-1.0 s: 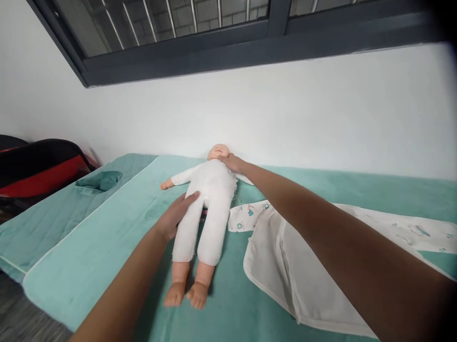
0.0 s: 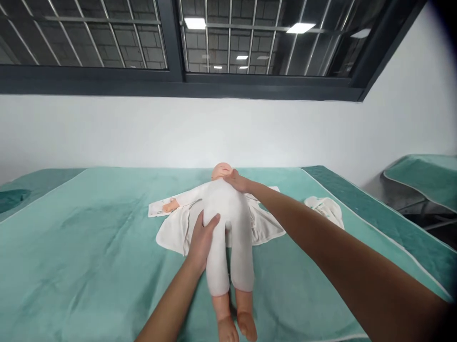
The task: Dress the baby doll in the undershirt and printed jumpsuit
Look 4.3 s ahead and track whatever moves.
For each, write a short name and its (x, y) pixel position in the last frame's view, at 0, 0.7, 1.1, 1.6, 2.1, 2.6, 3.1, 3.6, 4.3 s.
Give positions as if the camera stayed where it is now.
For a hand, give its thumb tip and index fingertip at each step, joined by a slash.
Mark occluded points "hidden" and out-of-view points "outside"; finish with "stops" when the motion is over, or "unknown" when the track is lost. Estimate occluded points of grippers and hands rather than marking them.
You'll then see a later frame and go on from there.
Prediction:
baby doll with white cloth body: (227, 214) (228, 207) (237, 210) (236, 212) (236, 212) (234, 213) (234, 213) (218, 212) (224, 213)
printed long-sleeved baby shirt: (193, 220) (193, 220) (203, 225) (202, 226) (200, 225) (201, 223) (203, 220) (246, 221) (218, 203)
left hand: (219, 214)/(215, 206) (208, 224)/(207, 215) (185, 206)/(185, 201) (184, 206)/(183, 210) (177, 205)/(178, 205) (195, 208)/(195, 202) (198, 207)/(198, 206) (201, 185)/(204, 189) (211, 205)/(213, 208)

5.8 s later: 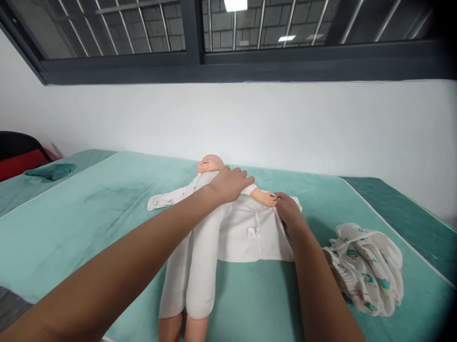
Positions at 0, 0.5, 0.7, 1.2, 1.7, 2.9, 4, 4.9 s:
baby doll with white cloth body: (204, 219) (205, 207) (210, 219) (201, 228) (201, 228) (201, 228) (214, 218) (223, 216)
printed long-sleeved baby shirt: (246, 226) (244, 221) (241, 221) (227, 213) (213, 213) (215, 214) (221, 202) (226, 202)
left hand: (235, 187)/(245, 187) (250, 194)/(250, 183) (252, 194)/(254, 191) (220, 178)/(226, 179) (231, 190)/(229, 178) (212, 181)/(212, 173) (202, 190)/(202, 187) (169, 190)/(166, 184)
right hand: (267, 193)/(270, 200) (262, 191)/(267, 190) (249, 205)/(250, 191) (228, 221)/(223, 217) (208, 235)/(198, 229) (247, 200)/(246, 216) (244, 199)/(245, 198) (280, 193)/(274, 188)

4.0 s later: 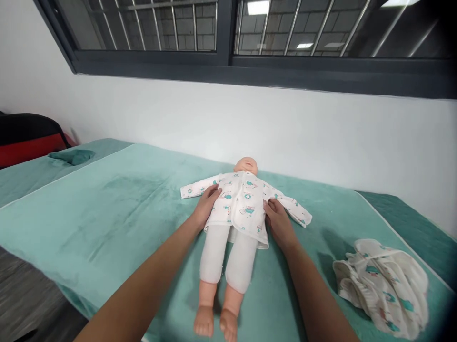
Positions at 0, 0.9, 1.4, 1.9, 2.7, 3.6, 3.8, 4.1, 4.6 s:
printed baby pants: (384, 286) (384, 286) (384, 286) (384, 286) (315, 288) hidden hidden hidden hidden
left hand: (222, 189)/(220, 185) (187, 185)/(183, 178) (185, 196)/(178, 186) (188, 207)/(190, 198) (208, 252)/(216, 240) unknown
right hand: (264, 202)/(264, 201) (298, 200)/(292, 194) (307, 285)/(301, 267) (322, 327)/(307, 301) (314, 274)/(311, 268) unknown

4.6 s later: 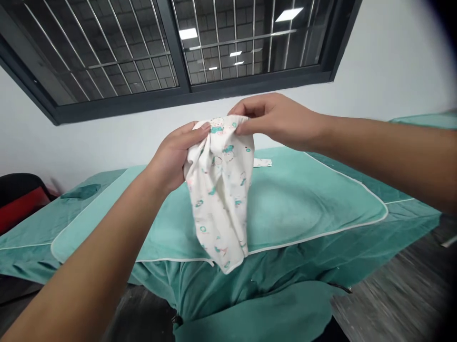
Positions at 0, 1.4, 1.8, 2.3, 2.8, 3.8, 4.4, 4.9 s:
printed baby pants: (221, 185) (232, 181) (232, 184) (239, 207) (238, 209) (232, 189) stops
left hand: (212, 124)/(216, 135) (227, 168)/(232, 167) (230, 186)/(233, 187) (237, 198)/(238, 202) (239, 197)/(244, 194) (237, 168)/(235, 170) (227, 169)/(227, 173) (230, 168)/(231, 173)
right hand: (234, 134)/(232, 132) (228, 142)/(224, 150) (234, 163)/(226, 171) (245, 204)/(244, 203) (248, 207)/(245, 208) (249, 168)/(247, 171) (243, 172)/(243, 169) (235, 166)/(237, 167)

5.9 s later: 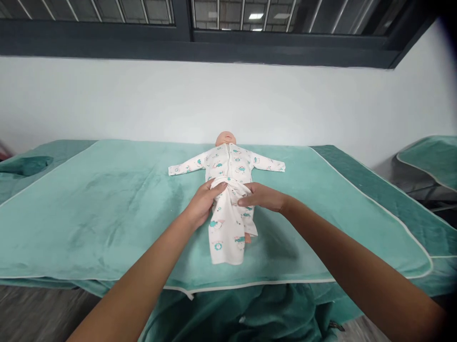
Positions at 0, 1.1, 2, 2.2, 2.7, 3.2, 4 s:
printed baby pants: (230, 217) (242, 239) (240, 236) (237, 231) (220, 221) (224, 222) (222, 213)
left hand: (230, 184)/(232, 184) (227, 232)/(231, 227) (218, 246)/(214, 246) (211, 230)/(207, 228) (201, 201)/(205, 196) (199, 215)/(199, 218) (202, 196)/(199, 199)
right hand: (237, 203)/(230, 200) (232, 210)/(231, 211) (233, 207)/(226, 210) (232, 204)/(229, 207) (225, 216)/(230, 210) (226, 197)/(228, 200) (234, 196)/(229, 194)

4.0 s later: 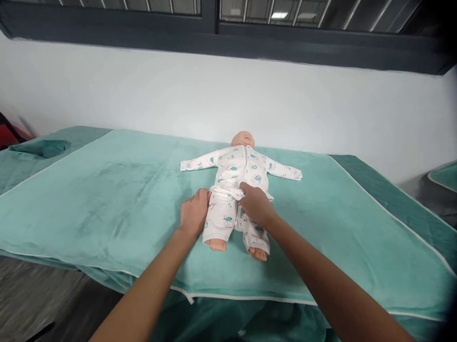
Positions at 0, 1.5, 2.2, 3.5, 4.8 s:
printed long-sleeved baby shirt: (243, 167) (274, 172) (214, 171) (271, 166) (271, 166)
printed baby pants: (232, 217) (239, 218) (239, 218) (240, 213) (234, 202)
left hand: (211, 195)/(207, 198) (191, 172)/(192, 171) (210, 153)/(209, 153) (225, 186)/(226, 189) (220, 156)/(217, 159)
right hand: (246, 199)/(240, 197) (297, 171)/(294, 177) (259, 159)/(254, 154) (257, 196)/(260, 196) (254, 156)/(257, 161)

